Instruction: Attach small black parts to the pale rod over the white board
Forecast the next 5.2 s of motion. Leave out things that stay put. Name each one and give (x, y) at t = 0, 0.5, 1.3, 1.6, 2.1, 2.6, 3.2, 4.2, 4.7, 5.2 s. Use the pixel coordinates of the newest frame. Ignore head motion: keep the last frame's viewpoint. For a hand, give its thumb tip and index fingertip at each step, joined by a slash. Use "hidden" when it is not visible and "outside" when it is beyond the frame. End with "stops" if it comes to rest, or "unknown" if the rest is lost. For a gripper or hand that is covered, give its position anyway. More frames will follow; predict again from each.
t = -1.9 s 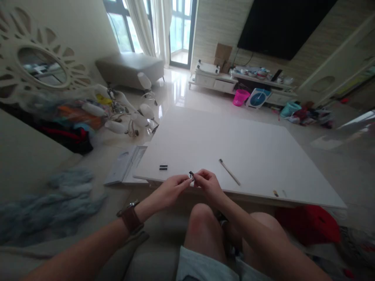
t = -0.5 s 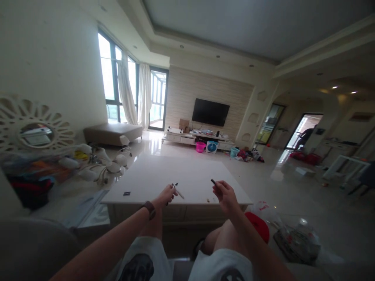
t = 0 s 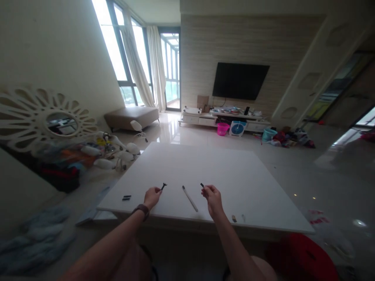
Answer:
black razor cartridge: (202, 185) (195, 184) (190, 178) (190, 178) (187, 182) (199, 188) (204, 192) (194, 180) (196, 181) (191, 179)
pale toothbrush: (190, 198) (190, 198) (190, 198) (190, 199) (200, 190) (211, 183) (217, 182) (203, 187) (206, 186) (201, 188)
left hand: (162, 191)/(162, 192) (166, 186)/(166, 186) (189, 177)/(190, 179) (189, 177)/(189, 177) (187, 181)/(185, 181) (199, 185)/(196, 186) (205, 190)/(204, 192) (195, 180)/(194, 182) (196, 181)/(196, 184) (192, 179)/(192, 181)
right hand: (204, 186)/(206, 189) (197, 183)/(197, 186) (194, 192)/(195, 190) (192, 204)/(191, 199) (202, 195)/(201, 195) (202, 188)/(202, 190) (205, 187)/(207, 188) (205, 189)/(204, 194) (207, 188)/(207, 194) (204, 191)/(205, 198)

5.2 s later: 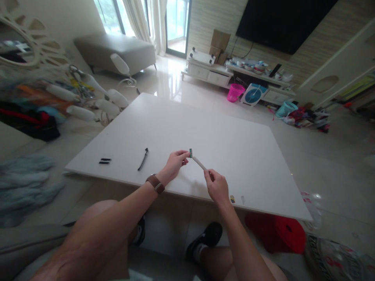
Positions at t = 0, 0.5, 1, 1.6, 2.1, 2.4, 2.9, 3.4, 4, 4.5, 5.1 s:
black razor cartridge: (190, 153) (196, 160) (191, 154) (193, 159) (194, 160) stops
pale toothbrush: (202, 165) (207, 164) (202, 168) (204, 167) (208, 165) (205, 167) (207, 167) (205, 170) (205, 171) (207, 168) (210, 168)
left hand: (192, 153)/(190, 155) (196, 159)/(195, 162) (191, 155)/(190, 156) (194, 159)/(194, 161) stops
right hand: (205, 171)/(204, 177) (209, 169)/(208, 177) (205, 172)/(204, 179) (207, 171)/(207, 178) (211, 170)/(210, 175) (211, 171)/(210, 176) (211, 172)/(212, 177) (209, 173)/(209, 179) (209, 174)/(209, 181) (209, 174)/(209, 180) (211, 173)/(208, 176)

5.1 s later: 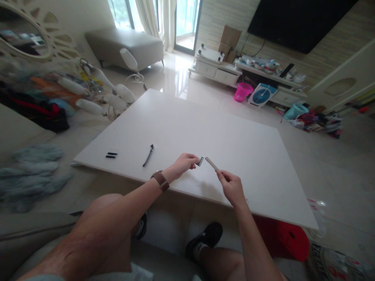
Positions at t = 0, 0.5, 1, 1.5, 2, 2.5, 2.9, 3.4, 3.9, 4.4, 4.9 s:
black razor cartridge: (201, 161) (200, 161) (202, 164) (202, 165) (208, 172) (210, 169) (208, 168) (200, 157) (201, 163) (199, 159) (200, 162)
pale toothbrush: (215, 168) (208, 175) (212, 173) (224, 164) (225, 167) (225, 166) (222, 166) (208, 168) (209, 168) (206, 169) (207, 171)
left hand: (200, 160)/(200, 163) (201, 161)/(200, 164) (201, 164)/(200, 167) (203, 164)/(201, 167) (207, 174)/(209, 177) (211, 171)/(209, 172) (208, 168)/(207, 171) (200, 159)/(200, 160) (200, 165)/(202, 166) (199, 160)/(199, 161) (200, 163)/(201, 164)
right hand: (216, 173)/(213, 176) (212, 178)/(210, 182) (219, 174)/(218, 179) (224, 169)/(220, 171) (210, 171)/(212, 174) (211, 171)/(212, 173) (212, 172)/(213, 173) (211, 173)/(209, 179) (211, 173)/(209, 178) (208, 174)/(207, 179) (208, 175)/(206, 180)

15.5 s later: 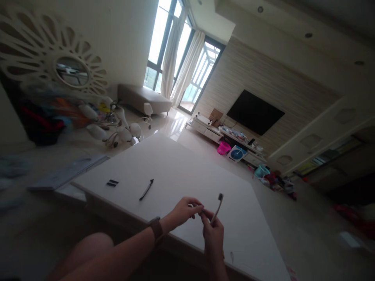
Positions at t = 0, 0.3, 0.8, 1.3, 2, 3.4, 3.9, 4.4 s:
black razor cartridge: (201, 211) (208, 214) (204, 208) (214, 207) (239, 235) stops
pale toothbrush: hidden (223, 215) (214, 205) (225, 203) (251, 235) (132, 178) (111, 178) hidden
left hand: (205, 207)/(204, 208) (211, 212)/(209, 216) (205, 206)/(203, 209) (195, 222)/(198, 221) (195, 232)/(198, 231) (204, 204)/(209, 200) (196, 193)/(200, 190) (186, 178)/(186, 179)

